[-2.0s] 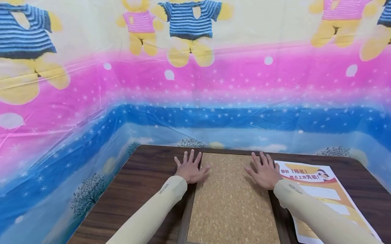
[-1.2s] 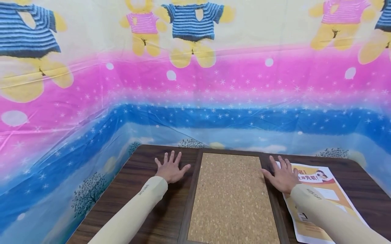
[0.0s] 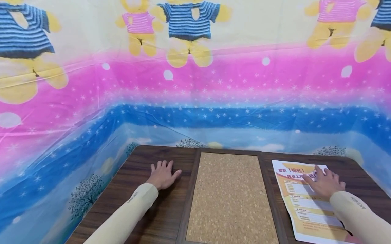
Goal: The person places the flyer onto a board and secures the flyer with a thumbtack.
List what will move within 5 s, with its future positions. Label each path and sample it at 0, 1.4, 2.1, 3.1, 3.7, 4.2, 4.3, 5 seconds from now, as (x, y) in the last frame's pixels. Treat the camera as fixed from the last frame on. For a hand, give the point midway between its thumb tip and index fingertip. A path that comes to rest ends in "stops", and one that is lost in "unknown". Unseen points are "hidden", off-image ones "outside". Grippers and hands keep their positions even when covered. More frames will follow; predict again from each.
orange and white printed flyer: (315, 200) (315, 200) (315, 200) (318, 196) (322, 189) (316, 181) (312, 179) (293, 178)
small thumbtack: hidden (172, 182) (169, 177) stops
left hand: (174, 164) (173, 175) (170, 176) (169, 172) stops
right hand: (300, 168) (321, 183) (324, 181) (328, 173) (334, 163) (329, 152) (324, 151) (300, 149)

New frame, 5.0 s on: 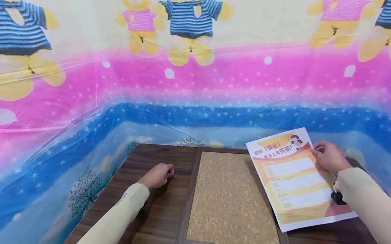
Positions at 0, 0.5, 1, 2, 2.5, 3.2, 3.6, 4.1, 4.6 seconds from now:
orange and white printed flyer: (295, 179) (276, 181) (263, 188) (245, 191) (237, 192) (234, 192) stops
small thumbtack: (169, 176) (169, 176) (170, 176) (188, 163) (196, 160) (206, 158) (212, 156) (218, 155) (221, 155)
left hand: (169, 172) (169, 173) (170, 173) (186, 162) (194, 159) (204, 158) (210, 155) (216, 154) (220, 154)
right hand: (301, 149) (284, 154) (273, 160) (256, 171) (249, 172) stops

